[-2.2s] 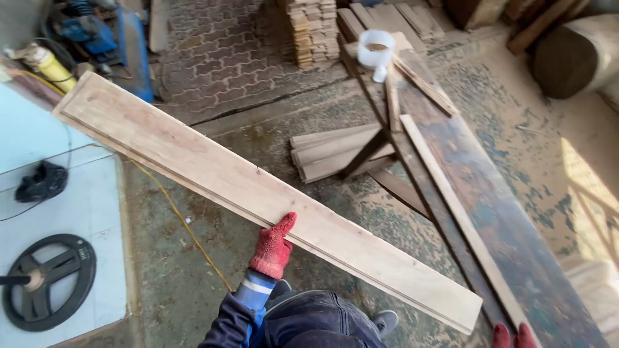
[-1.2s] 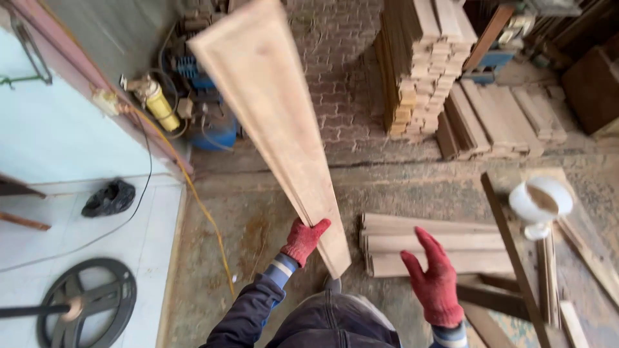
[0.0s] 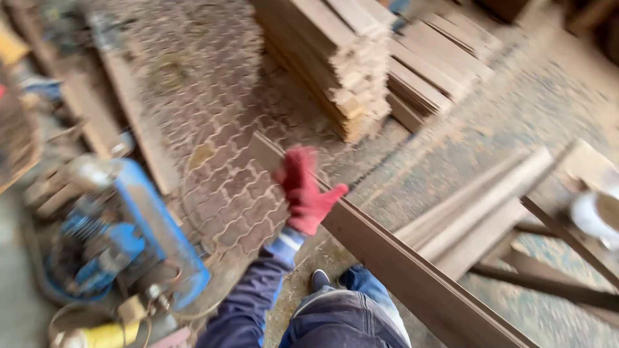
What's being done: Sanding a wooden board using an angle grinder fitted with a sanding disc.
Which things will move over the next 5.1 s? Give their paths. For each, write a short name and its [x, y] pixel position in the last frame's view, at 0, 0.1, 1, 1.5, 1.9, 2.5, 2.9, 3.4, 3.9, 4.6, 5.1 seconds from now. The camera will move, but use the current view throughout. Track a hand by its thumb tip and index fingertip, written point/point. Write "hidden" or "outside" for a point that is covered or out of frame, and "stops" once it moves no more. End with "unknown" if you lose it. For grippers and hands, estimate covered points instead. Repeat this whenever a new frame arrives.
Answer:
long pale wooden board: [392, 272] [393, 260] [443, 191] [454, 187] [449, 181] [456, 230] [436, 283] [436, 283] [436, 283] hidden hidden
left hand: [356, 198]/[317, 162] [361, 180]/[349, 197] [357, 188]/[366, 183] [319, 132]/[320, 133] [390, 135]/[388, 136] [395, 136]/[392, 141] [407, 151]/[406, 149] [407, 173]/[406, 168] [411, 211]/[411, 204] [522, 303]/[515, 307] outside

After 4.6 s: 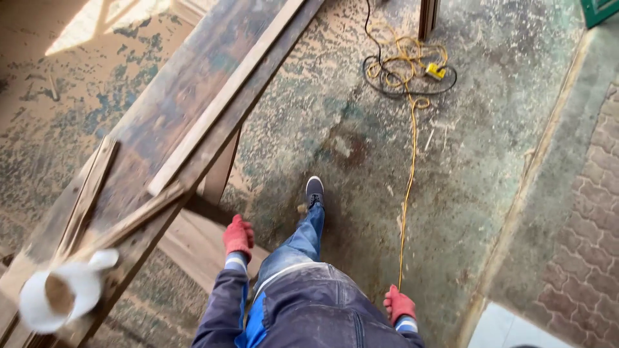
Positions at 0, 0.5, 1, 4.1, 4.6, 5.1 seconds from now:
long pale wooden board: hidden outside outside [293, 76] [236, 68] [235, 63]
left hand: [240, 216]/[248, 221] [331, 44]/[328, 71] [331, 31]/[313, 39] [319, 55]/[305, 73] [239, 69]/[241, 83] [258, 110]/[255, 113]
right hand: [395, 285]/[390, 292] [430, 119]/[425, 128] [468, 35]/[465, 34] unknown

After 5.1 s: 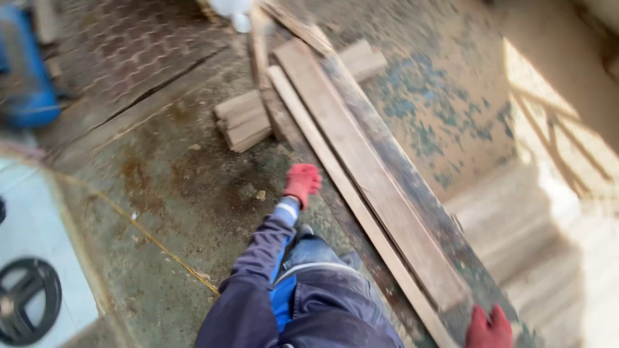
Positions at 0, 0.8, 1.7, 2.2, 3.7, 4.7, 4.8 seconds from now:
long pale wooden board: [372, 179] [371, 186] [411, 210] [380, 180] [363, 147] stops
teal angle grinder with sanding disc: hidden hidden hidden hidden outside [233, 264] [237, 259]
left hand: [315, 169]/[315, 167] [371, 187]/[374, 168] [333, 94]/[321, 85] [383, 145]/[385, 120] [255, 296]/[247, 288] [226, 282]/[235, 230] [229, 274]/[243, 225]

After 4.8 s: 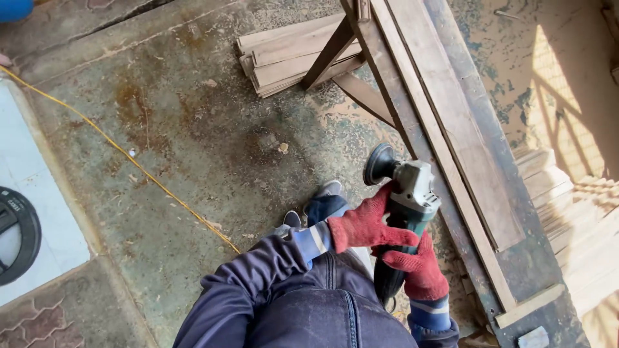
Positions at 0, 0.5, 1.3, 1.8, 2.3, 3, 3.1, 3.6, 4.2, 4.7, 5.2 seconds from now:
teal angle grinder with sanding disc: [403, 220] [497, 157] [512, 95] [455, 54] [460, 91] [455, 88] [453, 85] [442, 74] [431, 45] [421, 11] outside
left hand: [411, 237]/[405, 185] [494, 147]/[498, 132] [537, 72]/[530, 82] [465, 49]/[452, 65] [467, 90]/[456, 101] [450, 101]/[442, 110] [447, 98]/[440, 106] [437, 85]/[433, 94] [431, 58]/[426, 69] [423, 22]/[416, 37] [419, 1]/[410, 16]
right hand: [386, 261]/[390, 226] [463, 180]/[474, 165] [471, 129]/[483, 130] [417, 69]/[426, 78] [414, 97]/[428, 111] [411, 76]/[424, 91] [410, 73]/[422, 87] [397, 68]/[411, 82] [395, 44]/[406, 55] [388, 14]/[399, 25] outside

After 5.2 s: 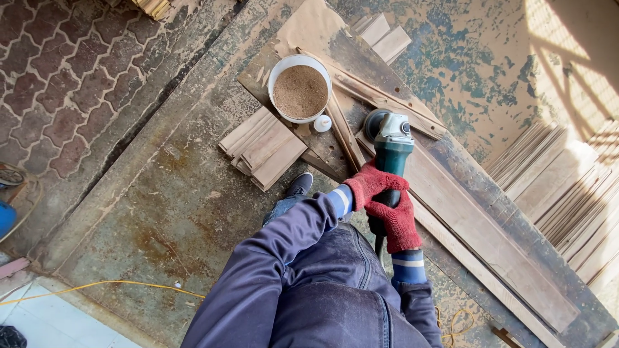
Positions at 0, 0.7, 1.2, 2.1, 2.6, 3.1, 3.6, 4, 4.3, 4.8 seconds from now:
teal angle grinder with sanding disc: [391, 159] [427, 192] [470, 240] [395, 157] [424, 190] [476, 248] [426, 209] [417, 192] [410, 188] [391, 174]
left hand: [405, 184]/[392, 169] [440, 219]/[426, 199] [477, 270]/[463, 243] [413, 183]/[397, 167] [439, 218]/[424, 197] [483, 280]/[468, 250] [443, 238]/[427, 216] [432, 227]/[419, 203] [423, 214]/[409, 192] [407, 206]/[395, 184]
right hand: [367, 203]/[384, 195] [400, 231]/[416, 227] [429, 262]/[443, 261] [371, 200]/[389, 194] [395, 230]/[410, 226] [431, 273]/[449, 269] [394, 250]/[411, 242] [382, 229]/[400, 225] [373, 225]/[390, 219] [361, 216]/[377, 211]

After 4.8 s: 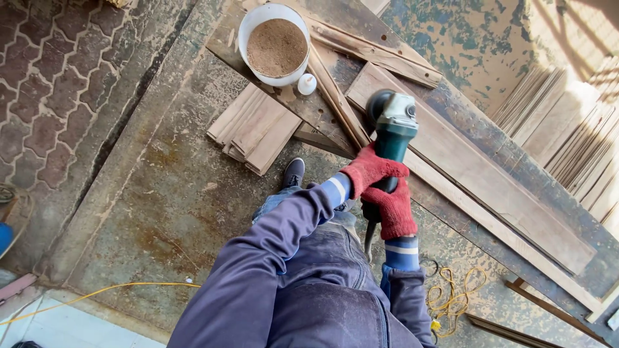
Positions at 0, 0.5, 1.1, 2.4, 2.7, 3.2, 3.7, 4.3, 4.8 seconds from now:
teal angle grinder with sanding disc: [391, 143] [379, 133] [390, 140] [390, 121] [398, 126] [488, 195] [501, 206] [402, 142] [388, 136]
left hand: [412, 173]/[396, 153] [400, 164]/[384, 145] [403, 164]/[388, 144] [405, 146]/[389, 127] [418, 153]/[398, 135] [495, 222]/[475, 198] [504, 234]/[484, 209] [417, 169]/[400, 148] [406, 162]/[389, 143]
right hand: [366, 191]/[382, 183] [355, 185]/[370, 177] [356, 185]/[372, 178] [358, 166]/[375, 160] [372, 180]/[388, 171] [441, 226]/[457, 218] [458, 232]/[474, 226] [365, 187]/[384, 178] [357, 188]/[376, 176]

